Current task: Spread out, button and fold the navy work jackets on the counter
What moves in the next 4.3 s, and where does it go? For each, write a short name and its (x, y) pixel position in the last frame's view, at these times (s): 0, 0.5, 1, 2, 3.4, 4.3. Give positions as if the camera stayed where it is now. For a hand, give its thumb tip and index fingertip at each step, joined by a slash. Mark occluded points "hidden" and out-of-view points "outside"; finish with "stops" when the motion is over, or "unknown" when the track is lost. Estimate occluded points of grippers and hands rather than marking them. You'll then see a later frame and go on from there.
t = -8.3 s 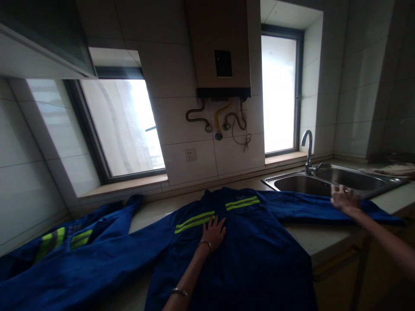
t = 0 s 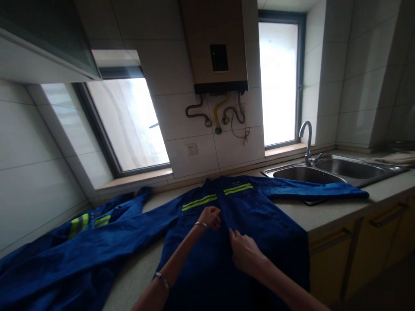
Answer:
navy work jacket with reflective stripes: (227, 240) (226, 233) (225, 230) stops
left hand: (221, 211)/(222, 214) (220, 202)/(218, 201) (218, 205)/(220, 203) (216, 205)/(218, 199) (210, 204)/(212, 199) (193, 215)/(199, 210)

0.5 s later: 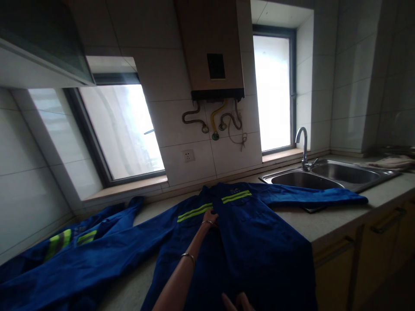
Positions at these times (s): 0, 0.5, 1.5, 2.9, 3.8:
left hand: (219, 212)/(216, 211) (216, 215)/(218, 213) (214, 215)/(216, 208) (208, 215)/(210, 209) (190, 228)/(196, 221)

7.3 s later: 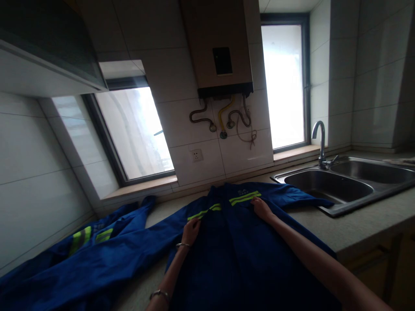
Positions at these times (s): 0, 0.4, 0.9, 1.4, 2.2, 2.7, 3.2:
navy work jacket with reflective stripes: (235, 249) (234, 248) (234, 247) (234, 247) (226, 225) (229, 225) (226, 221)
left hand: (200, 222)/(203, 221) (203, 229)/(209, 230) (203, 228)/(202, 217) unknown

